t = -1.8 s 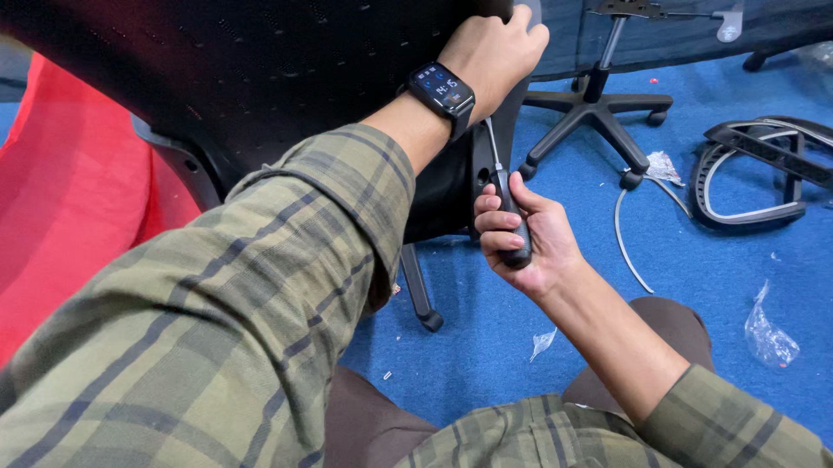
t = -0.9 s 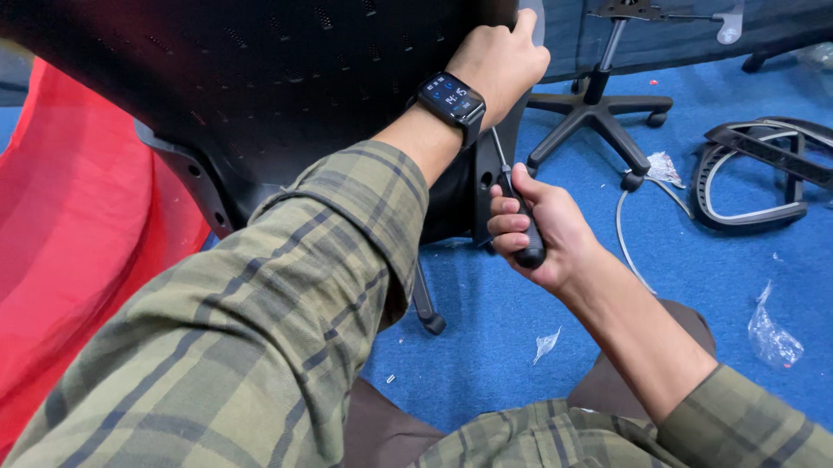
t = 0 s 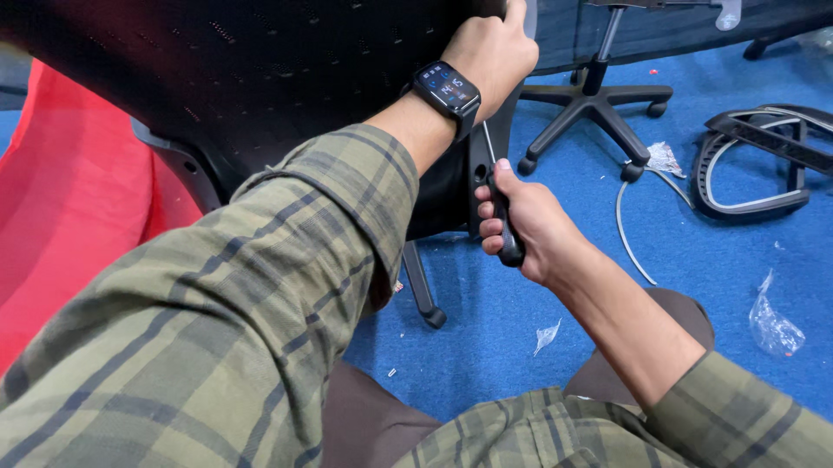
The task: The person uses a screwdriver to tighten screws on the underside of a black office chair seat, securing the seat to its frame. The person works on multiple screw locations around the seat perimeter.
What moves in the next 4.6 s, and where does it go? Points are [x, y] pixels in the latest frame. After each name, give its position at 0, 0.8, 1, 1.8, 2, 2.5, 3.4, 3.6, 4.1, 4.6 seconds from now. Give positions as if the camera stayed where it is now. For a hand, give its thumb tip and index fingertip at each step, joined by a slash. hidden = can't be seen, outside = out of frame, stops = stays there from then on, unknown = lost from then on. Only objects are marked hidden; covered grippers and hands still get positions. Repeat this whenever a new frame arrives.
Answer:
black-handled screwdriver: [500, 196] [504, 197] [499, 199] [509, 193] [508, 196] [507, 197] [473, 226] [464, 203] [506, 173] [503, 186]
black office chair: [297, 91] [295, 95] [296, 93] [298, 95] [298, 94] [300, 96] [300, 107] [305, 110] [335, 107] [353, 116]
left hand: [488, 65]/[496, 55] [494, 57]/[500, 51] [488, 65]/[497, 55] [499, 56]/[501, 52] [497, 55]/[499, 51] [496, 54]/[500, 50] [461, 117]/[470, 118] [394, 141]/[390, 137] [265, 207]/[205, 209] [325, 213]/[264, 219]
right hand: [504, 160]/[486, 197] [494, 174]/[488, 204] [493, 170]/[483, 200] [506, 161]/[493, 187] [504, 169]/[496, 199] [507, 161]/[493, 192] [447, 215]/[457, 231] [457, 216]/[455, 167] [498, 192]/[496, 135] [497, 204]/[497, 181]

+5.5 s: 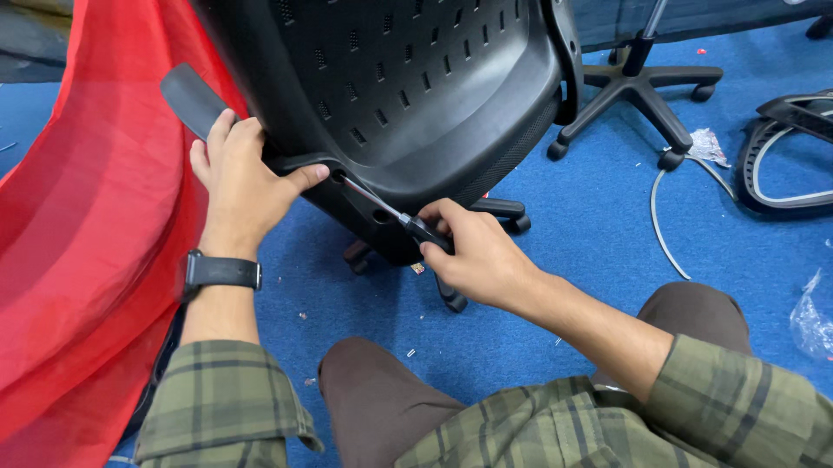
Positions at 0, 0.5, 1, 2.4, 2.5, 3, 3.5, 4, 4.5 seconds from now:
black-handled screwdriver: [416, 229] [413, 230] [403, 235] [448, 265] [450, 267] [452, 265] [452, 259] [452, 243] [452, 248]
black office chair: [397, 104] [391, 99] [380, 98] [395, 98] stops
left hand: [323, 179]/[283, 134] [320, 178]/[294, 144] [322, 184]/[292, 142] [357, 188]/[354, 184] stops
right hand: [424, 244]/[423, 216] [413, 239]/[413, 236] [409, 220]/[397, 243] [450, 275]/[447, 280] [453, 280]/[453, 279] [458, 261]/[442, 280] [460, 247]/[436, 271] [453, 255]/[460, 246] [465, 263]/[473, 265]

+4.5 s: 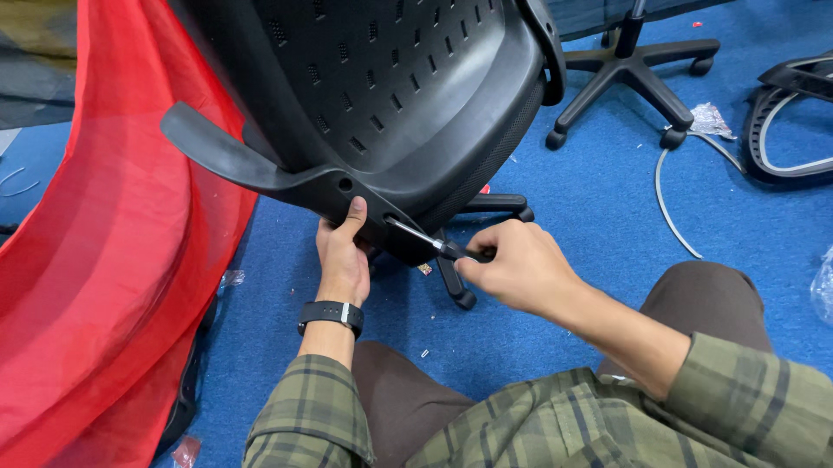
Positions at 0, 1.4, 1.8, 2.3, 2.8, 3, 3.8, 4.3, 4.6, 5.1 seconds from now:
black office chair: [385, 104] [381, 102] [381, 102] [381, 106] [373, 110] [370, 112] stops
right hand: [470, 267]/[479, 268] [467, 256]/[472, 269] [468, 263]/[477, 231] [485, 233]/[477, 255] [456, 270]/[450, 232] [453, 253]/[448, 273] [456, 258]/[469, 253] [468, 258]/[472, 259] [451, 259]/[468, 264] [455, 243]/[446, 271]

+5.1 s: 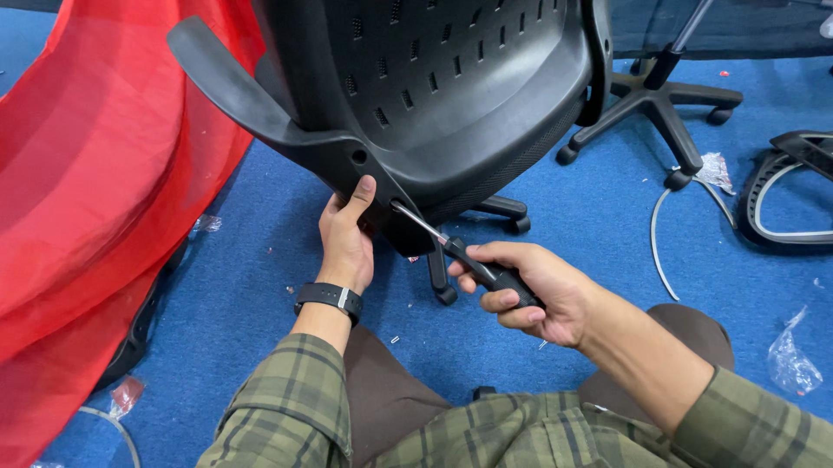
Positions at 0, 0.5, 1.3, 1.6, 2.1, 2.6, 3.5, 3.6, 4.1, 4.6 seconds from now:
black-handled screwdriver: [465, 259] [465, 255] [466, 247] [467, 250] [465, 248] [473, 264] [465, 250] [465, 250] [463, 234] [461, 224]
left hand: [366, 177]/[367, 170] [366, 177]/[367, 173] [365, 177]/[363, 173] [366, 179]/[365, 175] [366, 176]/[368, 175] [371, 177]/[370, 174] [363, 169]/[364, 168] [364, 168]/[363, 164] [379, 171]/[365, 163] [372, 162]/[359, 156]
right hand: [475, 246]/[460, 273] [461, 265]/[480, 255] [471, 258]/[466, 240] [484, 244]/[479, 279] [472, 259]/[467, 270] [488, 256]/[460, 280] [480, 256]/[462, 265] [476, 250]/[457, 260] [468, 244]/[456, 246] [452, 232]/[465, 220]

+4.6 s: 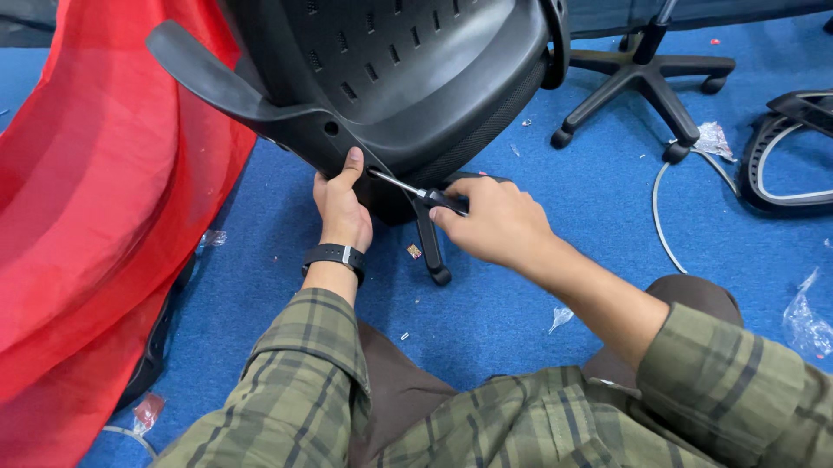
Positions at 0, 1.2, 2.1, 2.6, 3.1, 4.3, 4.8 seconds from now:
black-handled screwdriver: [442, 202] [458, 220] [465, 214] [458, 217] [465, 229] [453, 236] [451, 228]
black office chair: [377, 78] [383, 74] [382, 74] [380, 75] [383, 76] [397, 78] [396, 76]
left hand: [355, 150]/[344, 145] [374, 157]/[359, 145] [377, 159]/[363, 147] [371, 161]/[365, 148] [361, 168]/[368, 155] [366, 159]/[374, 145] [367, 161]/[374, 148]
right hand: [433, 209]/[447, 197] [461, 210]/[452, 243] [474, 204]/[459, 222] [459, 232]/[465, 209] [467, 222]/[468, 259] [458, 219]/[448, 257] [454, 245]/[465, 223]

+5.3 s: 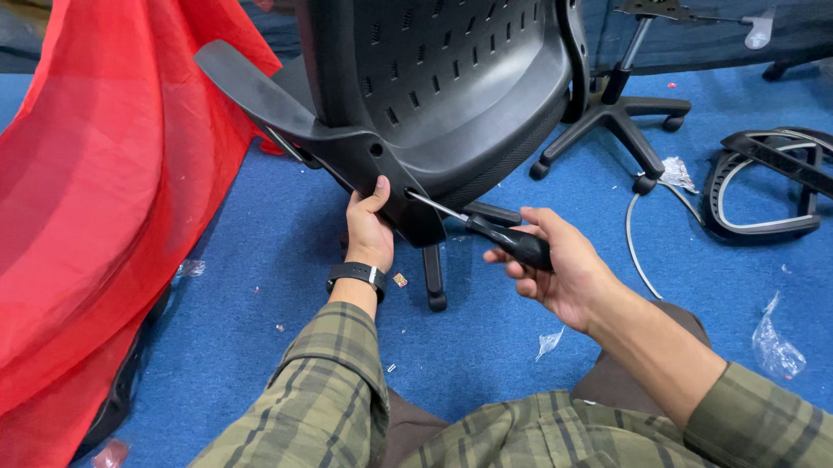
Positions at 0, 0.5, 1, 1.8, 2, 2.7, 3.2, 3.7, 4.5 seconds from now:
black-handled screwdriver: [482, 227] [479, 216] [487, 214] [484, 217] [485, 220] [486, 223] [478, 236] [484, 219] [488, 210]
right hand: [531, 218]/[510, 242] [489, 249]/[503, 212] [513, 231]/[517, 219] [532, 218]/[524, 238] [510, 242]/[514, 219] [509, 253]/[511, 225] [517, 247]/[510, 260] [534, 230]/[534, 225] [546, 207]/[533, 216]

